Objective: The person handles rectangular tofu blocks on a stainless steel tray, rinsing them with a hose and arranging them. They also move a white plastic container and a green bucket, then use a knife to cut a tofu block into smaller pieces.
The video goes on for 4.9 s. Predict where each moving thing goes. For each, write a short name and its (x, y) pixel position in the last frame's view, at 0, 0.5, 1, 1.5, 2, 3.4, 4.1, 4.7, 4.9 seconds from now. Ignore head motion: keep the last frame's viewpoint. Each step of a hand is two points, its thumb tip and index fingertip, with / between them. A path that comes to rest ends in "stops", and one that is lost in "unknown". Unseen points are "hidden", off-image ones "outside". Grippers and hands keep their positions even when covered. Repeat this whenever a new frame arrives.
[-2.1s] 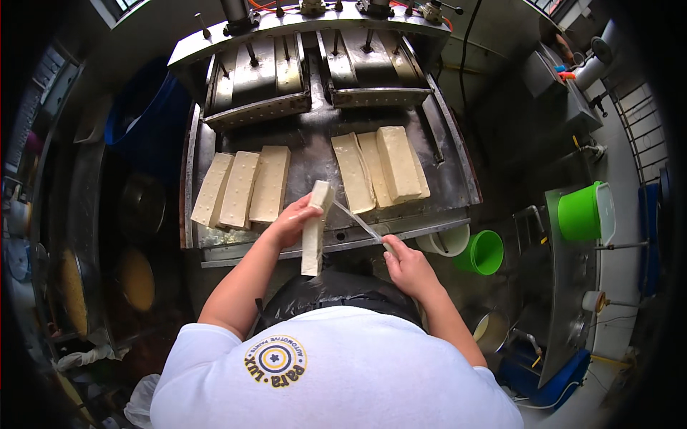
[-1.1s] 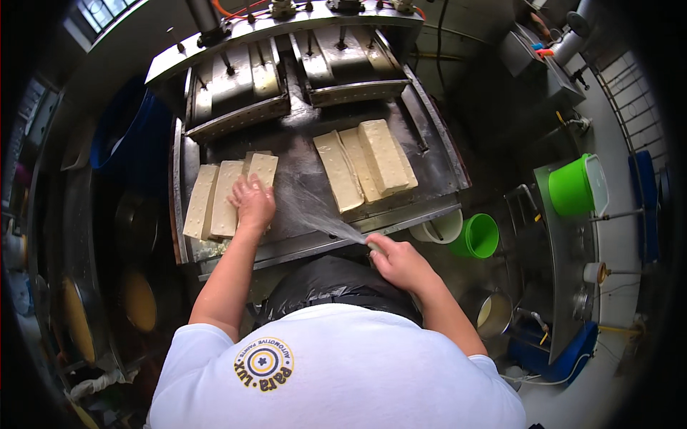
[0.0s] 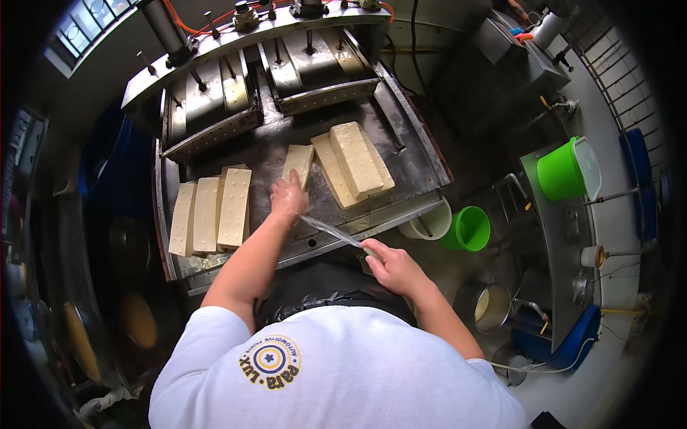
pale water hose: (371, 253) (363, 256) (391, 257) (411, 252) (364, 242) (381, 234) (350, 229) (225, 276) (212, 285)
tofu block with raised edge: (296, 172) (284, 203) stops
rectangular tofu block: (356, 158) (356, 158) (356, 158) (350, 150) (263, 210) (204, 213) stops
rectangular tofu block: (381, 163) (381, 163) (381, 163) (381, 163) (381, 163) (381, 163) (361, 150) (227, 213) (227, 213)
left hand: (302, 198)/(293, 173) (295, 220)/(290, 212) (345, 185)/(330, 170) (364, 171)/(340, 145) (242, 214)/(267, 204) (380, 239)/(391, 251) (349, 239)/(360, 264) (219, 275)/(240, 286) (206, 281)/(225, 292)
right hand: (371, 259)/(366, 244) (364, 262)/(358, 246) (390, 261)/(388, 246) (408, 258)/(408, 241) (362, 249)/(357, 232) (365, 192)/(365, 180) (357, 171)/(371, 147) (255, 216)/(264, 202) (326, 179)/(340, 156)

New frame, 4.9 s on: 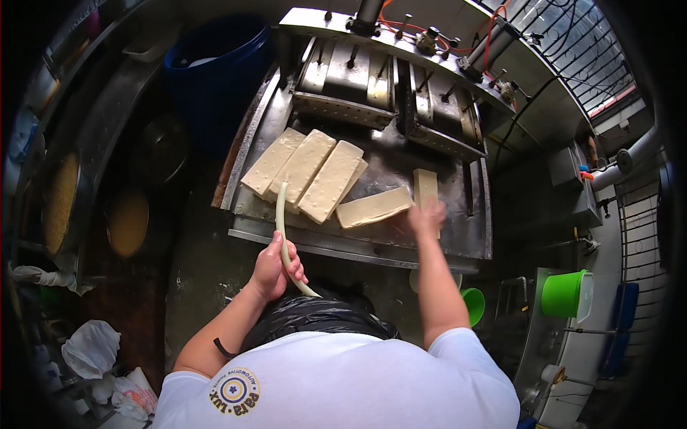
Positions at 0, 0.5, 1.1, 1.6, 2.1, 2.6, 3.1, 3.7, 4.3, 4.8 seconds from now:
pale water hose: (282, 238) (252, 238) (223, 260) (208, 268) (168, 232) (180, 206) (180, 176) (203, 162) (245, 186) (214, 209)
rectangular tofu block: (426, 193) (422, 191) (259, 93) (268, 153) (262, 152) (286, 149) (280, 154) (284, 159) hidden hidden
left hand: (277, 230)/(294, 252) (246, 232)/(266, 252) (221, 266)/(249, 277) (205, 272)/(236, 280) (167, 242)/(187, 258) (176, 216)/(172, 244) (165, 192)/(165, 220) (181, 177)/(180, 206) (221, 206)/(222, 224) (92, 159)/(92, 159)
right hand: (410, 206)/(430, 195) (421, 200)/(423, 196) (286, 111)/(291, 80) (279, 148)/(275, 141) (239, 166)/(258, 153) (272, 169)/(283, 164) (266, 151)/(281, 140) (273, 142)/(290, 131) (266, 138)/(266, 141) (213, 162)/(220, 156)

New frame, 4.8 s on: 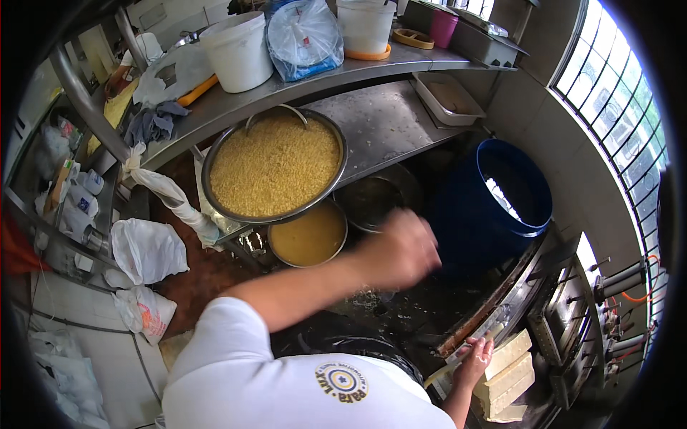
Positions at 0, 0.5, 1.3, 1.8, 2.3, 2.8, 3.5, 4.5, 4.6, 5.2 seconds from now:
pale water hose: (451, 367) (460, 368) (492, 408) outside (489, 425) (494, 408) outside (512, 428) stops
large knife with orange handle: (198, 91) (207, 84) (222, 78) (205, 94) (197, 119) (184, 168) (447, 319) (498, 416) stops
left hand: (423, 254)/(419, 249) (199, 96)/(189, 88) (206, 101)/(186, 90) (210, 104)/(194, 103) unknown
right hand: (483, 339)/(485, 332) (491, 339)/(494, 331) (532, 385)/(524, 386) (508, 422)/(507, 421) (486, 419)/(486, 428) (490, 400)/(497, 421) outside outside/(518, 423) stops

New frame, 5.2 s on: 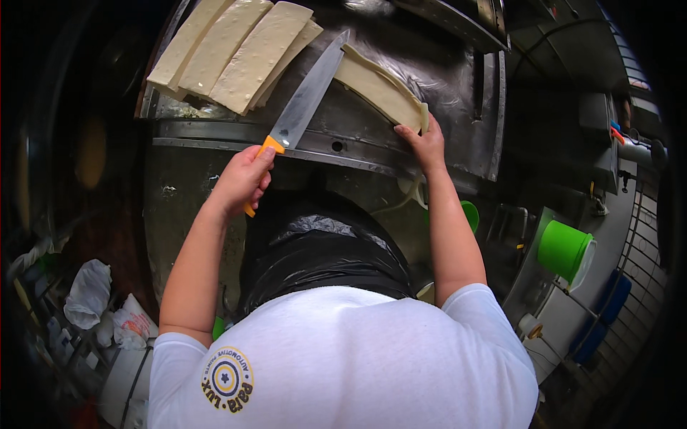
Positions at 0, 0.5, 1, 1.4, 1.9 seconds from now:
large knife with orange handle: (302, 107) (307, 114) (305, 115) (315, 123) (331, 134)
left hand: (273, 146)/(270, 168) (276, 150)/(271, 169) (276, 153)/(270, 172) (283, 159)/(277, 177) (300, 167)/(292, 186)

